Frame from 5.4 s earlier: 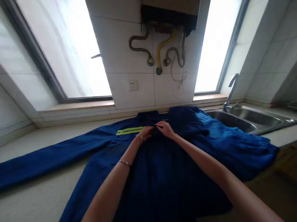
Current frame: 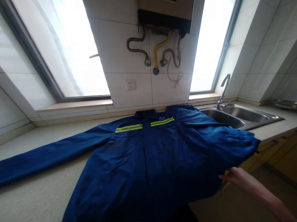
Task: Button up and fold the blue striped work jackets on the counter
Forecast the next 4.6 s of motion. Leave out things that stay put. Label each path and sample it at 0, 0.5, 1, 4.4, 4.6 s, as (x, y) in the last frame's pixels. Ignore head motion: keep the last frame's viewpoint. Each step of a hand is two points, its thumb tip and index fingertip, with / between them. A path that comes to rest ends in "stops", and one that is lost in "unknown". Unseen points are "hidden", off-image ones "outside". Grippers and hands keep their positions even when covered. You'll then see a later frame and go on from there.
blue work jacket with yellow reflective stripes: hidden hidden (145, 159) (150, 154) (150, 154)

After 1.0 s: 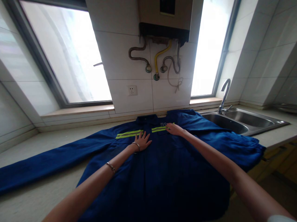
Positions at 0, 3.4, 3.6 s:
blue work jacket with yellow reflective stripes: (145, 166) (151, 161) (151, 161)
right hand: (166, 129)/(165, 127) (158, 117)/(158, 116) (160, 117)/(159, 117)

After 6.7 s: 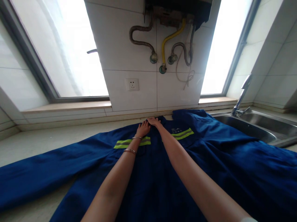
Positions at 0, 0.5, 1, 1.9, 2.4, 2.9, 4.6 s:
left hand: (150, 126)/(149, 122) (150, 128)/(151, 125) (151, 127)/(149, 123) (160, 122)/(158, 128) (157, 128)/(159, 125) (157, 129)/(160, 125) (151, 129)/(149, 125)
right hand: (148, 118)/(149, 120) (148, 120)/(148, 117) (152, 119)/(150, 117) (163, 119)/(165, 117) (165, 117)/(162, 116) (163, 118)/(162, 117) unknown

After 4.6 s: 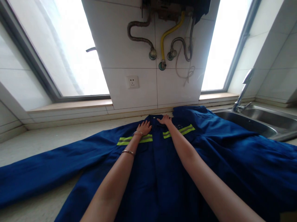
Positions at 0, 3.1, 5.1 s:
left hand: (151, 126)/(150, 122) (156, 132)/(153, 133) (161, 124)/(161, 125)

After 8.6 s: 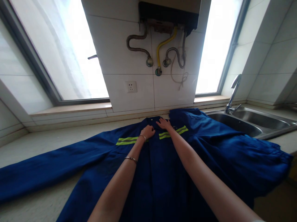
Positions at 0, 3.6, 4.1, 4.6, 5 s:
blue work jacket with yellow reflective stripes: (153, 170) hidden (154, 179) (153, 186) (153, 176)

